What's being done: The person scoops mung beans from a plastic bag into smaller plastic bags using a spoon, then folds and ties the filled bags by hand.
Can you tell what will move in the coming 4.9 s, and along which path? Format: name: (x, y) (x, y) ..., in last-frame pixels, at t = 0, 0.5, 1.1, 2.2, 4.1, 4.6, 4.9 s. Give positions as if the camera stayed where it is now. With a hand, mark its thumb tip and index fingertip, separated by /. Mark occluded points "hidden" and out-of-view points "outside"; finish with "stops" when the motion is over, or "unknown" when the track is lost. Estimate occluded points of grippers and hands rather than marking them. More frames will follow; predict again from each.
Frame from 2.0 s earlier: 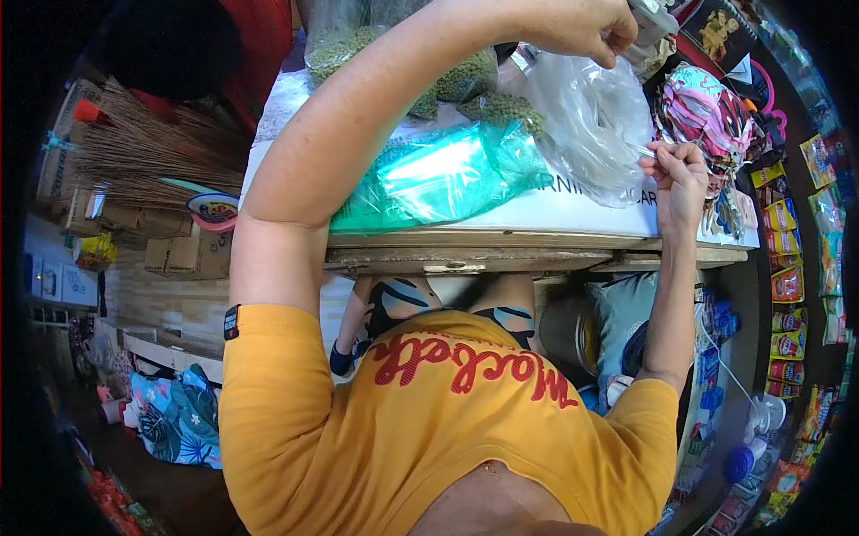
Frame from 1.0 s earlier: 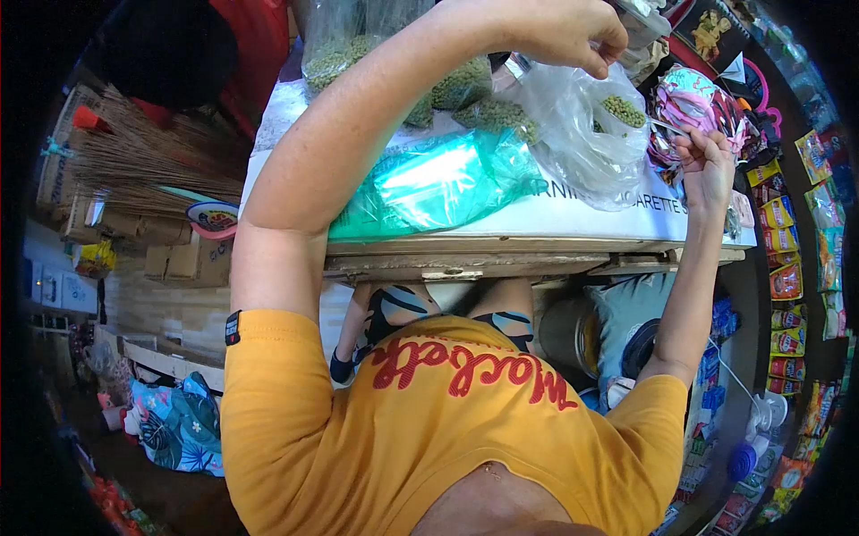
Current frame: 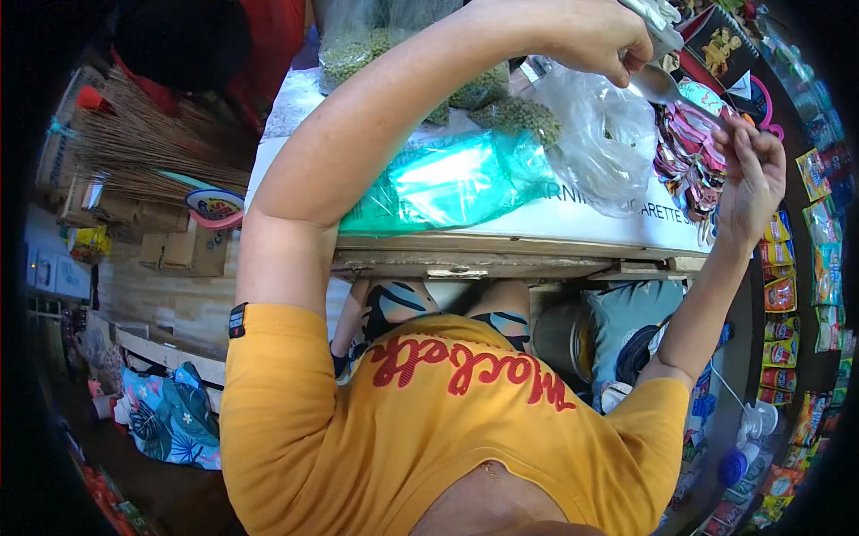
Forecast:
metal spoon: (675, 96) (644, 162) (631, 144) (651, 85) hidden hidden hidden
right hand: (739, 133)/(745, 137) (672, 165)/(682, 171) (672, 152)/(681, 155) (700, 90)/(707, 92) unknown

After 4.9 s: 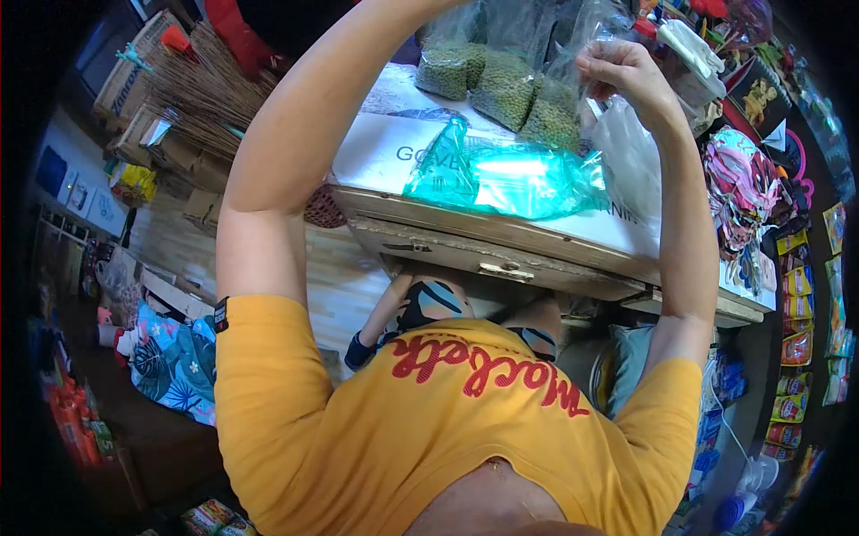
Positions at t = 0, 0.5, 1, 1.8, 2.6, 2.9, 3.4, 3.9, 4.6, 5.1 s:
small clear bag of mung beans: (505, 86) (505, 86) (505, 86) (505, 86) (505, 86) (505, 86) (505, 86) (505, 86) (505, 86) (512, 112)

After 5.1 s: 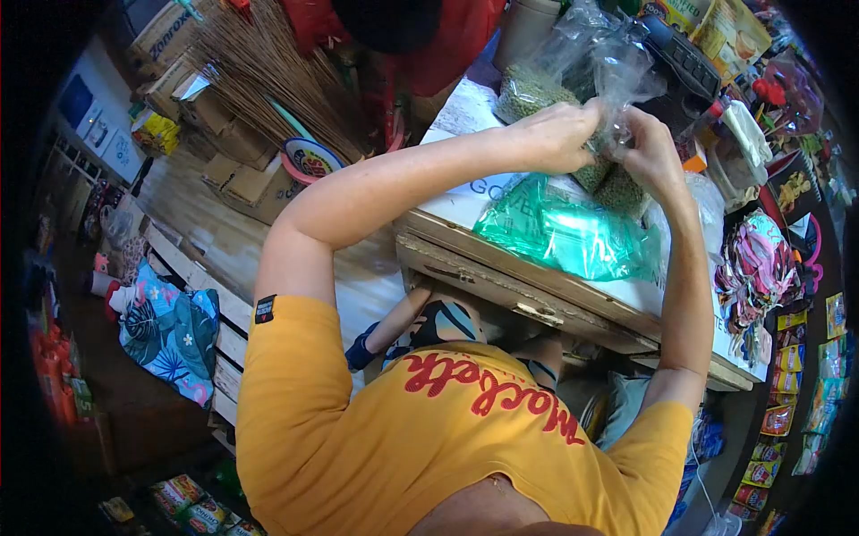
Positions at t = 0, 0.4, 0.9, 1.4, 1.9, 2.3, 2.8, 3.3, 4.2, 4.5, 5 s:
small clear bag of mung beans: (621, 182) (622, 182) (627, 183) (606, 155) (641, 174) stops
small clear bag of mung beans: (591, 170) (582, 156) (586, 151) (569, 123) (593, 137) (617, 153) stops
green plastic packet of bags: (566, 233) (566, 233) (566, 233) (566, 233) (566, 233) (586, 239) (607, 241) (591, 242) (606, 252) stops
small clear plastic bag: hidden hidden hidden hidden hidden hidden (656, 252) (677, 260) (715, 250) (735, 260) (746, 236)
left hand: (590, 158)/(597, 113) (538, 118)/(532, 78) (608, 114)/(611, 87) (608, 72)/(621, 57) (637, 138)/(649, 94) (602, 279)/(638, 223) (628, 279)/(666, 222) (641, 245)/(650, 235) (694, 253)/(691, 244) (719, 249)/(727, 237) (731, 216)/(722, 197)
right hand: (616, 140)/(613, 119) (600, 108)/(590, 95) (606, 121)/(611, 104) (609, 73)/(608, 72) (701, 152)/(704, 145) (631, 258)/(632, 252) (669, 254)/(664, 249) (716, 258)/(708, 260) (739, 259)/(746, 236) (768, 272)/(764, 261) (767, 275)/(760, 273)

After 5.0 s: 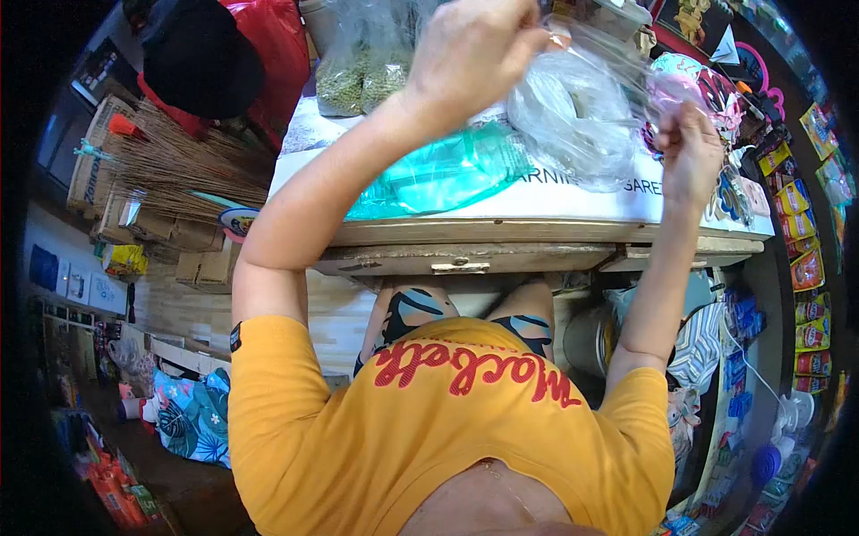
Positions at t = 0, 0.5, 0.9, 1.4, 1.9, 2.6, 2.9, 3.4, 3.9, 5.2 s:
large translucent bag of mung beans: (572, 118) (572, 118) (572, 118) (572, 118) (572, 118) (574, 121) (575, 87) (568, 110) (574, 100) (569, 100)
small clear plastic bag: (611, 70) (546, 104) (543, 101) (532, 102) (526, 118) (555, 96) hidden hidden hidden hidden
left hand: (554, 56)/(534, 46) (540, 85)/(524, 74) (537, 82)/(533, 71) (528, 85)/(531, 69) (505, 106)/(521, 103) (570, 77)/(554, 69) (554, 18)/(549, 25) (590, 63)/(567, 42) (555, 31)/(552, 32) (534, 54)/(546, 57)
right hand: (683, 103)/(673, 105) (545, 106)/(568, 123) (555, 88)/(560, 97) (520, 104)/(547, 89) (529, 105)/(547, 91) (614, 119)/(631, 87) (639, 72)/(641, 44) (574, 107)/(576, 95) (603, 121)/(611, 129) (587, 68)/(582, 52)

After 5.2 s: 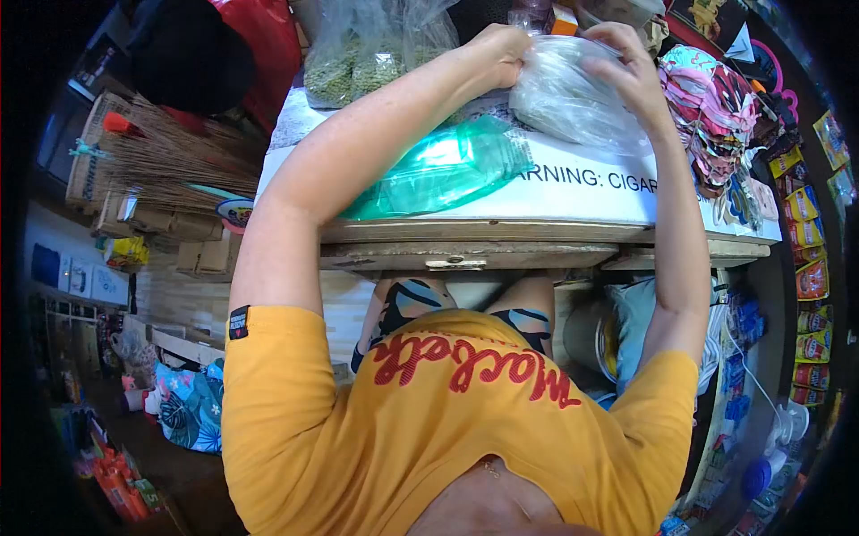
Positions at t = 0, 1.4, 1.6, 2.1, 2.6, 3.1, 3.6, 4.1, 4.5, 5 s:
metal spoon: hidden hidden hidden (607, 116) (632, 96) (613, 108) (614, 91) (639, 76) (611, 70) (625, 79)
small clear plastic bag: hidden (535, 95) (545, 115) (520, 126) (503, 101) (497, 92) (496, 89) (503, 102) (512, 104) (494, 101)
left hand: (537, 42)/(551, 45) (541, 87)/(533, 62) (549, 107)/(536, 91) (543, 111)/(551, 101) (548, 84)/(538, 73) (557, 60)/(549, 48) (541, 58)/(536, 51) (543, 82)/(539, 72) (559, 86)/(559, 80) (569, 73)/(568, 63)
right hand: (595, 57)/(589, 40) (581, 52)/(586, 37) (573, 75)/(578, 68) (632, 126)/(638, 123) (686, 93)/(685, 91) (644, 107)/(647, 102) (671, 98)/(675, 97) (702, 89)/(704, 86) (658, 62)/(660, 58) (687, 91)/(691, 87)

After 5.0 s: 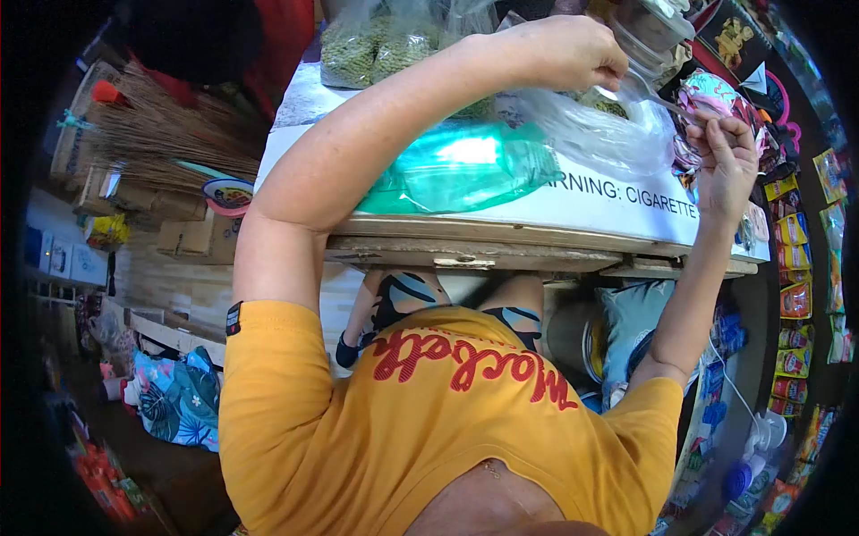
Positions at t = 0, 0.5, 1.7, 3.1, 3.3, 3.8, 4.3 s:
metal spoon: (658, 100) (648, 116) (649, 110) (639, 111) (633, 116) (639, 139) (651, 115)
small clear plastic bag: (530, 103) (524, 94) (513, 81) (521, 92) stops
left hand: (612, 89)/(609, 78) (602, 67)/(597, 57) (584, 55)/(584, 44) (592, 66)/(588, 58) (591, 65)/(588, 56) (594, 63)/(592, 53) (586, 64)/(587, 54)
right hand: (714, 123)/(719, 120) (702, 142)/(705, 142) (704, 126)/(708, 128) (684, 146)/(683, 143) (677, 141)/(679, 143) (670, 143)/(676, 145) (704, 135)/(710, 137)

